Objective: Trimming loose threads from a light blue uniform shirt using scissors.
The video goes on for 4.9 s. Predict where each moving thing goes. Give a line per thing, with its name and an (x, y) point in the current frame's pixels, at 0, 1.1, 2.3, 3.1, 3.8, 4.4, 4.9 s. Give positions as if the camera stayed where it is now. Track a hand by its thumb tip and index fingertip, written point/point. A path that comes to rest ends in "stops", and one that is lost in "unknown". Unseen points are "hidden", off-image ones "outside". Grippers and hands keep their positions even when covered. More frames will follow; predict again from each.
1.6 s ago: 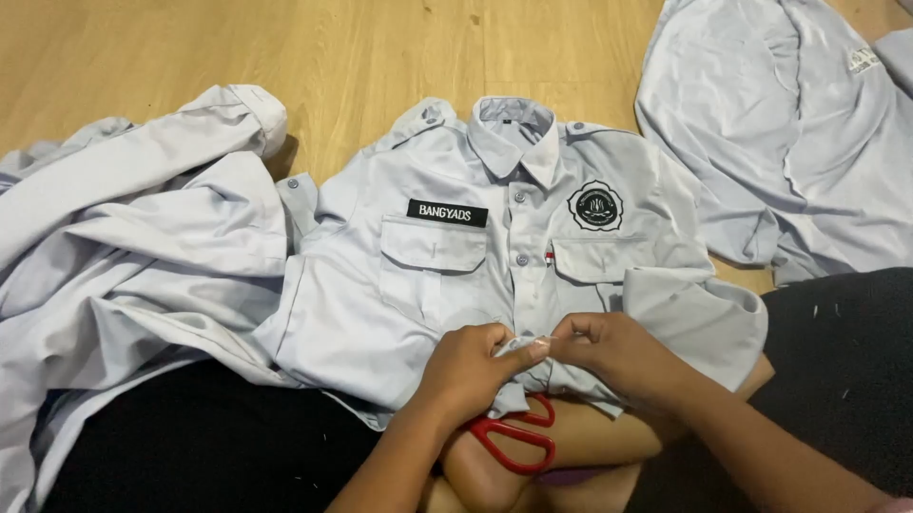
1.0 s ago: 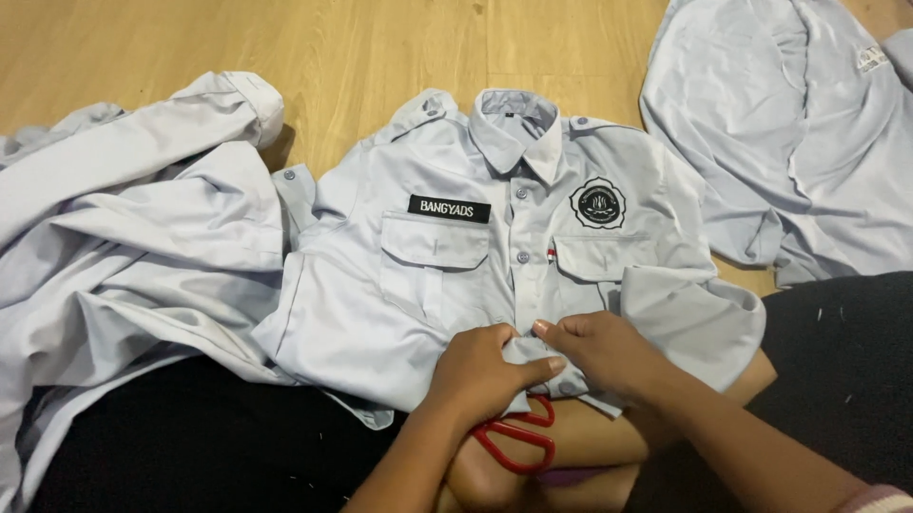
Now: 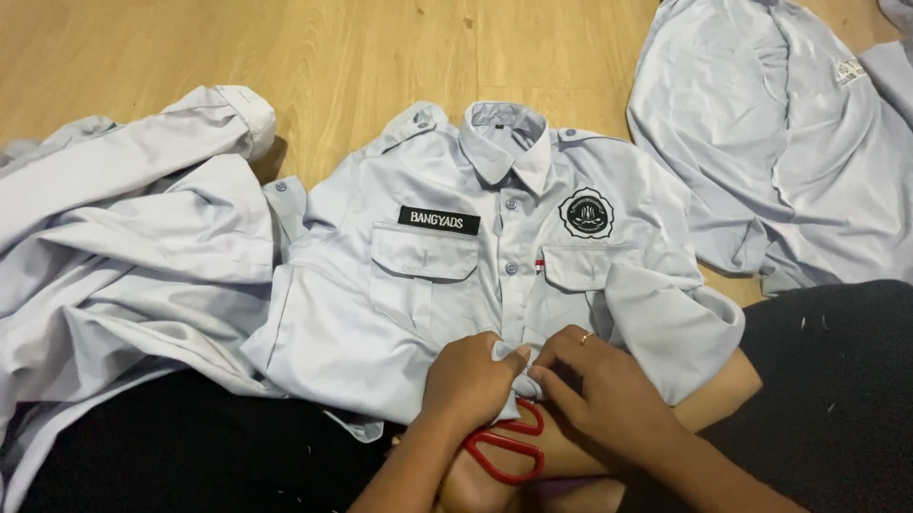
red-handled scissors: (499, 442) (499, 442) (543, 340) (596, 290) (569, 363) (571, 353) (571, 353)
left hand: (524, 348)/(501, 373) (563, 390)/(541, 382) (536, 313)/(523, 313) (531, 348)/(513, 331) (485, 306)/(496, 292) (488, 321)/(496, 298) (494, 323)/(496, 299)
right hand: (536, 372)/(543, 379) (549, 344)/(559, 365) (584, 344)/(572, 322) (606, 321)/(610, 300) (585, 394)/(600, 366) (590, 385)/(602, 349) (588, 386)/(602, 351)

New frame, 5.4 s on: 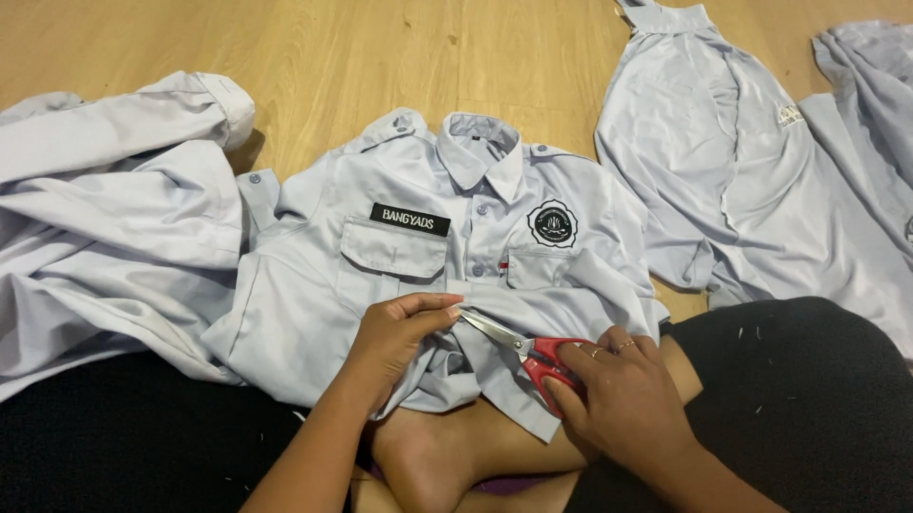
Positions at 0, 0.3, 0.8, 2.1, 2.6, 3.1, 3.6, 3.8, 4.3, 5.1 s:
left hand: (459, 317)/(462, 301) (455, 324)/(461, 301) (448, 322)/(461, 298) (455, 325)/(464, 300) (458, 323)/(467, 306) (458, 321)/(465, 303) (455, 324)/(450, 294) (455, 323)/(452, 295) (460, 314)/(452, 312) (398, 285)/(398, 280)

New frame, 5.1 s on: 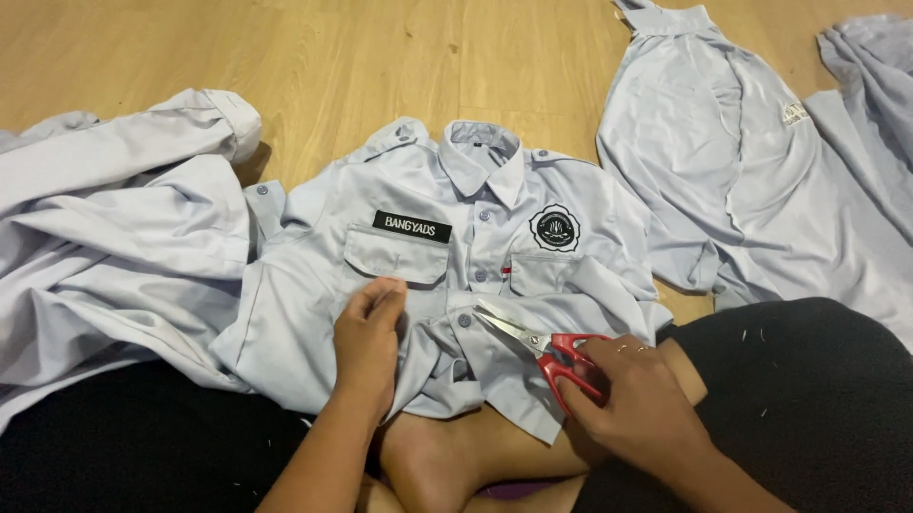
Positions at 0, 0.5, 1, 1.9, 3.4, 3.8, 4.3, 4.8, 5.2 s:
red-handled scissors: (545, 348) (544, 343) (544, 341) (519, 345) (555, 336) (593, 311) (553, 329) (567, 314) (570, 318)
left hand: (401, 292)/(401, 286) (432, 306)/(438, 299) (404, 278)/(383, 264) (488, 377)/(488, 373) (498, 350)/(499, 359) (473, 358)/(486, 348) (506, 380)/(506, 377) (461, 365)/(450, 363) (534, 413)/(525, 329)
right hand: (561, 384)/(570, 360) (559, 380)/(569, 362) (557, 378)/(574, 367) (494, 388)/(522, 376) (515, 374)/(536, 359) (548, 335)/(573, 335) (518, 370)/(537, 352) (530, 349)/(551, 342) (549, 357)/(543, 344)

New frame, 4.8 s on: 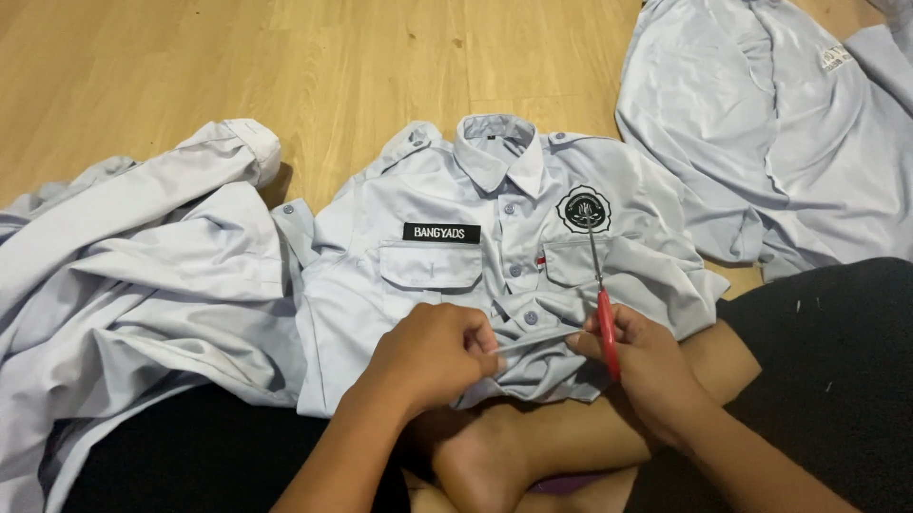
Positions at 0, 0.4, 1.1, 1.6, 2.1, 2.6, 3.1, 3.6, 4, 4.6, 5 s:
red-handled scissors: (603, 302) (607, 306) (589, 333) (568, 338) (603, 298) (593, 309) (594, 302) (593, 304) (613, 294) (601, 298) (587, 306)
left hand: (499, 365)/(488, 364) (579, 410)/(561, 323) (514, 329)/(485, 362) (514, 346)/(522, 350) (563, 358)/(527, 327) (546, 346)/(526, 343) (529, 365)/(529, 305) (547, 352)/(530, 341) (546, 346)/(530, 336) (536, 335)/(517, 330) (545, 355)/(528, 344)
right hand: (568, 342)/(590, 332) (589, 349)/(581, 336) (556, 368)/(574, 355) (548, 379)/(563, 363) (576, 341)/(591, 326) (557, 360)/(584, 339) (566, 347)/(580, 339) (559, 361)/(579, 338) (566, 331)/(586, 319) (559, 345)/(578, 330) (557, 348)/(575, 330)

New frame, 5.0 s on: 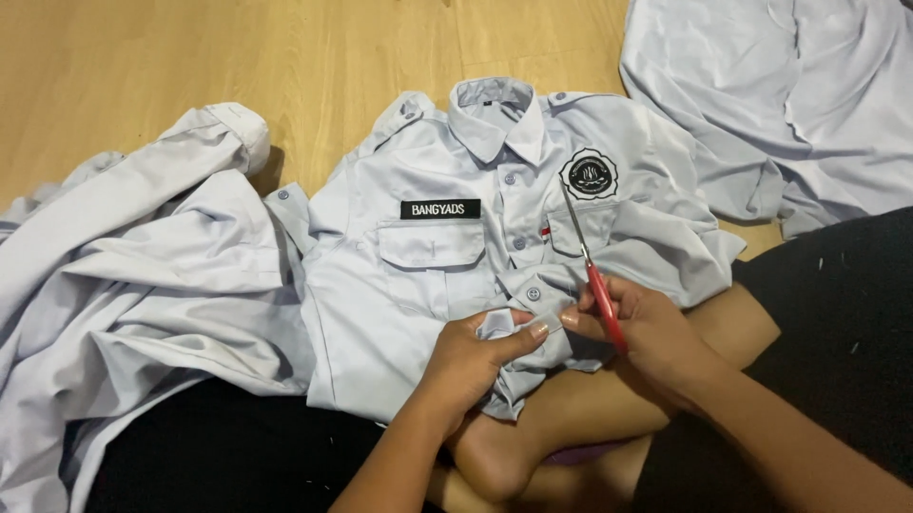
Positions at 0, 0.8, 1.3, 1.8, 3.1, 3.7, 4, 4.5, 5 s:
red-handled scissors: (593, 276) (589, 283) (561, 311) (551, 320) (595, 313) (593, 313) (594, 313) (592, 312) (599, 308)
left hand: (551, 330)/(534, 319) (471, 293)/(467, 275) (470, 278)/(453, 257) (473, 278)/(451, 276) (499, 298)/(482, 284) (497, 309)/(488, 288) (495, 310)/(490, 287) (496, 307)/(486, 283) (498, 304)/(486, 281)
right hand: (564, 321)/(582, 302) (569, 294)/(576, 310) (549, 359)/(585, 348) (543, 366)/(583, 358) (614, 353)/(621, 313) (611, 350)/(623, 313) (615, 354)/(620, 312) (611, 345)/(627, 310) (623, 342)/(630, 310)

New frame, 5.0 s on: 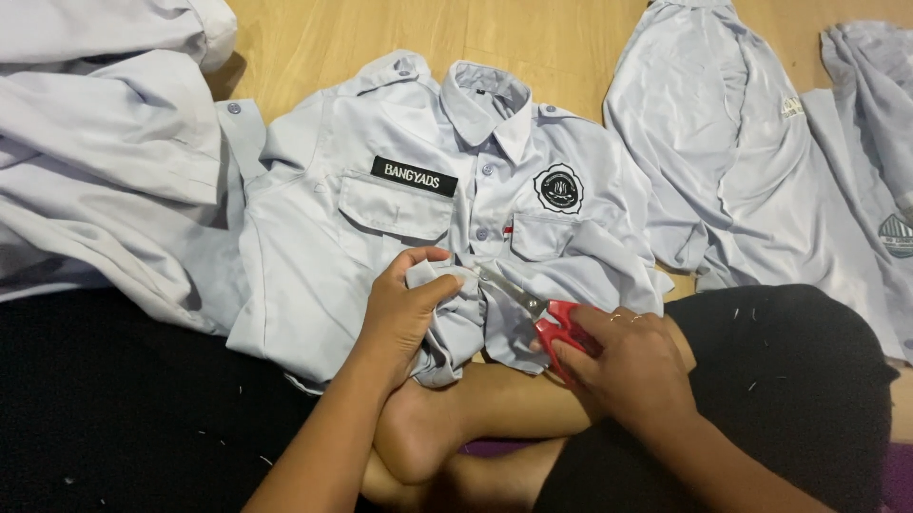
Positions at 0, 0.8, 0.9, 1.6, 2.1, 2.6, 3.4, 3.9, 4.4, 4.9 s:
light blue uniform shirt with name tag: (461, 239) (463, 242) (463, 245) (465, 256) (463, 259) (466, 251) (464, 250) (464, 255) (461, 255) (466, 249)
red-handled scissors: (544, 312) (575, 281) (581, 281) (509, 283) (505, 281) (500, 279) (502, 279) (505, 280) (506, 285) (520, 271)
left hand: (459, 283)/(449, 258) (468, 271)/(460, 268) (424, 231)/(458, 335) (434, 272)/(446, 261) (344, 218)/(325, 216) (324, 194)/(294, 156) (264, 145)/(289, 172) (426, 304)/(390, 251) (462, 324)/(449, 279) (447, 312)/(449, 320)
right hand: (558, 348)/(570, 320) (574, 312)/(585, 311) (565, 307)/(586, 316) (506, 302)/(504, 305) (507, 307)/(507, 308) (497, 301)/(501, 306) (495, 304)/(512, 321) (502, 304)/(510, 320) (512, 310)/(528, 329) (528, 303)/(535, 287)

